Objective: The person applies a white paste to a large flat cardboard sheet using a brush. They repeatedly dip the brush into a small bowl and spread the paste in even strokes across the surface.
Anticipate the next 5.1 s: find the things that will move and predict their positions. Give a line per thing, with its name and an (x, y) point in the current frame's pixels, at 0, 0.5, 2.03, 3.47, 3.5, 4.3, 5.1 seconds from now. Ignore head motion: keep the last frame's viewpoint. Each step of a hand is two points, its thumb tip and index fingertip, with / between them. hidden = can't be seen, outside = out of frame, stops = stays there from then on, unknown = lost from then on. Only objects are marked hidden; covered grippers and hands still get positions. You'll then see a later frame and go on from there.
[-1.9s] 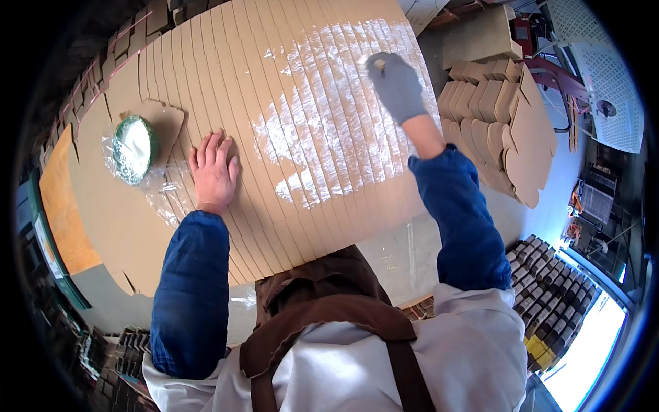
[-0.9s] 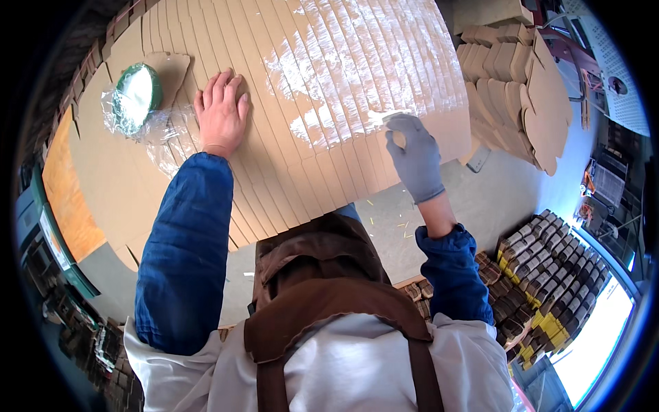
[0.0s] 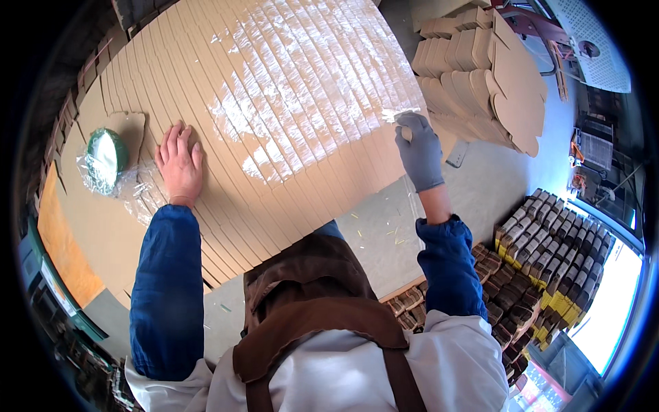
wooden-handled paste brush: (401, 122) (366, 112) (278, 23) outside outside outside outside
left hand: (196, 146)/(189, 128) (195, 150)/(188, 131) (204, 157)/(195, 137) (203, 164)/(194, 144) stops
right hand: (388, 136)/(389, 127) (372, 105)/(372, 98) (298, 18)/(295, 12) outside outside outside outside

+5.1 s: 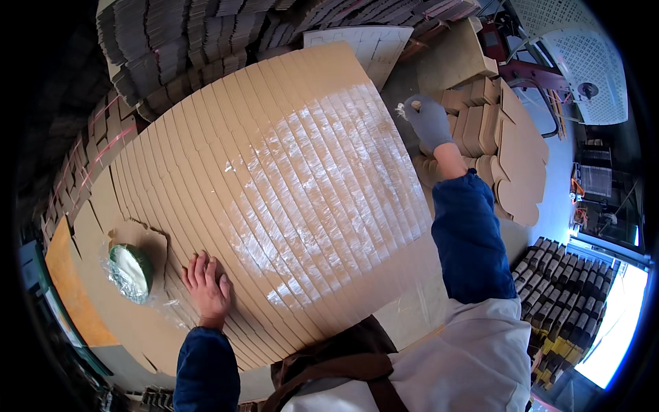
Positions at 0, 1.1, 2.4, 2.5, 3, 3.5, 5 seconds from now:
wooden-handled paste brush: (408, 107) (427, 182) (394, 135) (395, 165) (397, 197) (402, 228) (394, 238)
right hand: (403, 105)/(404, 105) (425, 184)/(424, 181) (395, 139)/(395, 135) (398, 159)/(398, 155) (403, 196)/(403, 191) (408, 228)/(408, 223) (387, 246)/(390, 242)

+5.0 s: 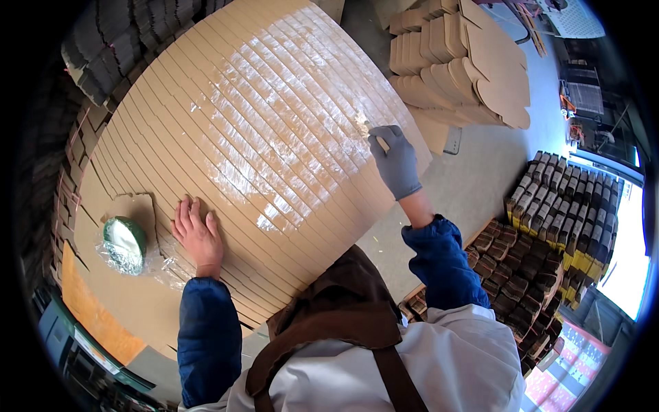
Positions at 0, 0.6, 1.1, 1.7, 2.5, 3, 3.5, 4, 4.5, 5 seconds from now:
wooden-handled paste brush: (374, 135) (325, 68) (325, 17) (329, 12) (278, 24) (222, 69) (147, 130) (94, 231) (108, 306) (106, 228)
left hand: (210, 215)/(197, 200) (213, 217)/(199, 201) (216, 220)/(202, 204) (218, 221)/(203, 204) (219, 216)/(204, 200) (203, 185)/(188, 170) (204, 184)/(189, 170) (203, 181)/(188, 168) stops
right hand: (369, 144)/(371, 140) (326, 76)/(324, 72) (323, 22)/(325, 20) (322, 12)/(327, 13) (271, 22)/(278, 22) (217, 66)/(223, 66) (159, 144)/(150, 138) (164, 349)/(153, 348) (137, 337)/(127, 331) (97, 230)/(105, 221)

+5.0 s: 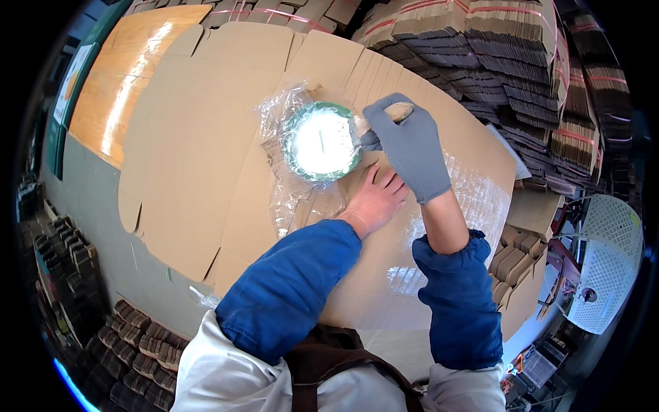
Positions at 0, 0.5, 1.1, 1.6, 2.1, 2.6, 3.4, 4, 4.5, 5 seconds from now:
wooden-handled paste brush: (373, 124) (362, 124) (374, 133) (474, 175) (445, 173) (460, 176) (477, 167) (471, 167) (436, 186) (479, 187)
left hand: (403, 201)/(407, 183) (401, 203)/(407, 185) (389, 201)/(386, 199) (399, 200)/(403, 184) (389, 197)/(396, 182) stops
right hand: (372, 111)/(373, 117) (362, 106)/(364, 116) (396, 119)/(387, 122) (494, 177)/(487, 177) (461, 171)/(457, 173) (459, 165)/(460, 170) (481, 153)/(479, 163) (487, 160)/(484, 168) (430, 204)/(433, 193) (474, 190)/(476, 183)

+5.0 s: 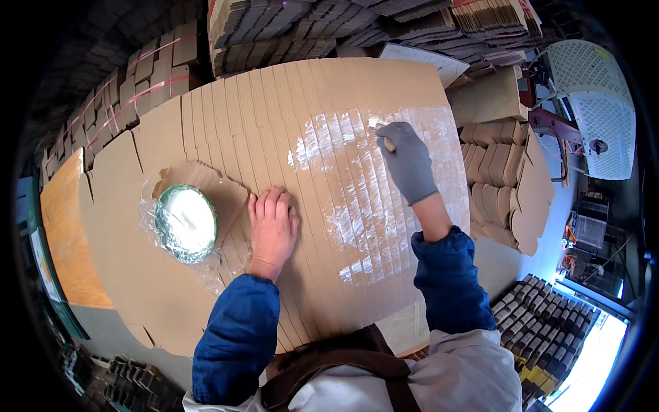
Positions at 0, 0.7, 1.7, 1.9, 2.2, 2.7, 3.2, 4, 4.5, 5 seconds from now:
wooden-handled paste brush: (383, 135) (391, 116) (395, 110) (415, 107) (368, 118) (379, 137) (373, 147) (340, 239) (357, 274) (397, 273)
right hand: (379, 142)/(376, 133) (401, 116)/(400, 111) (401, 111)/(400, 108) (406, 108)/(405, 106) (368, 123)/(367, 121) (362, 142)/(364, 139) (357, 158)/(360, 158) (344, 245)/(345, 240) (368, 282)/(370, 277) (392, 281)/(393, 276)

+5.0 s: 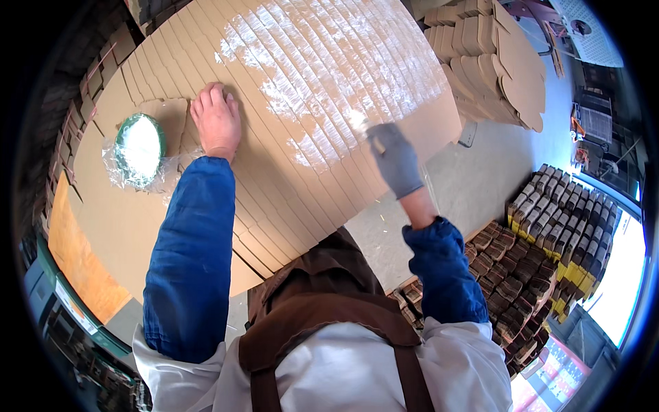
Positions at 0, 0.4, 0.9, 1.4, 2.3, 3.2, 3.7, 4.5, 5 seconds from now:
wooden-handled paste brush: (369, 134) (390, 119) (363, 104) (349, 71) outside (268, 4) (287, 9) (277, 36) (304, 64)
right hand: (367, 145)/(366, 139) (389, 127)/(388, 122) (369, 111)/(368, 102) (347, 84)/(346, 77) outside outside (277, 9)/(285, 11) (264, 45)/(267, 45) (295, 71)/(298, 73)

